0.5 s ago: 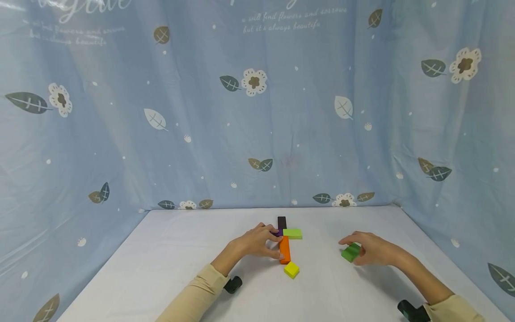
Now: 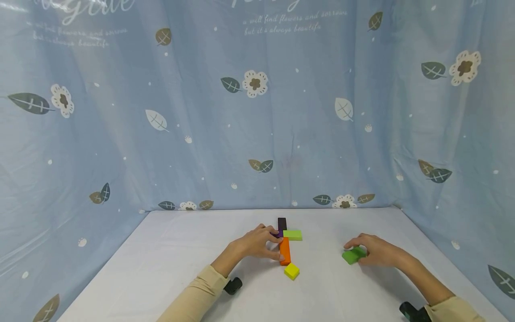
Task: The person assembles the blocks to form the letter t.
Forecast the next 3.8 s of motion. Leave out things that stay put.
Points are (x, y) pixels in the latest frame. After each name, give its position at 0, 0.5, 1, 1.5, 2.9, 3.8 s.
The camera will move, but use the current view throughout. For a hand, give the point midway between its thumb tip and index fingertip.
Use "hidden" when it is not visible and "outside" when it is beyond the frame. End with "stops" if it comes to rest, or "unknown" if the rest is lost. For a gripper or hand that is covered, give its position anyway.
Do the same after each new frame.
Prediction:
green block: (354, 255) (355, 255) (356, 256) (356, 256) (349, 257) (342, 262)
right hand: (352, 259) (355, 261) (355, 261) (356, 261) (347, 262) (341, 268)

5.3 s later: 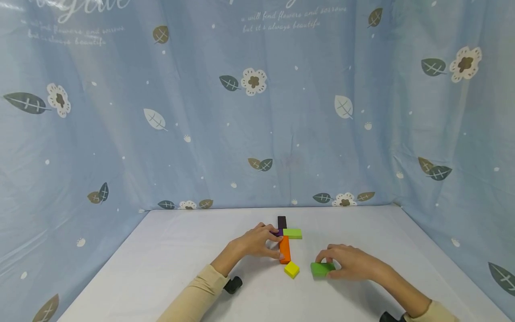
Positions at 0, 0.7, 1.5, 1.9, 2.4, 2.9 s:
green block: (323, 269) (317, 274) (313, 275) stops
right hand: (322, 276) (316, 280) (311, 282) stops

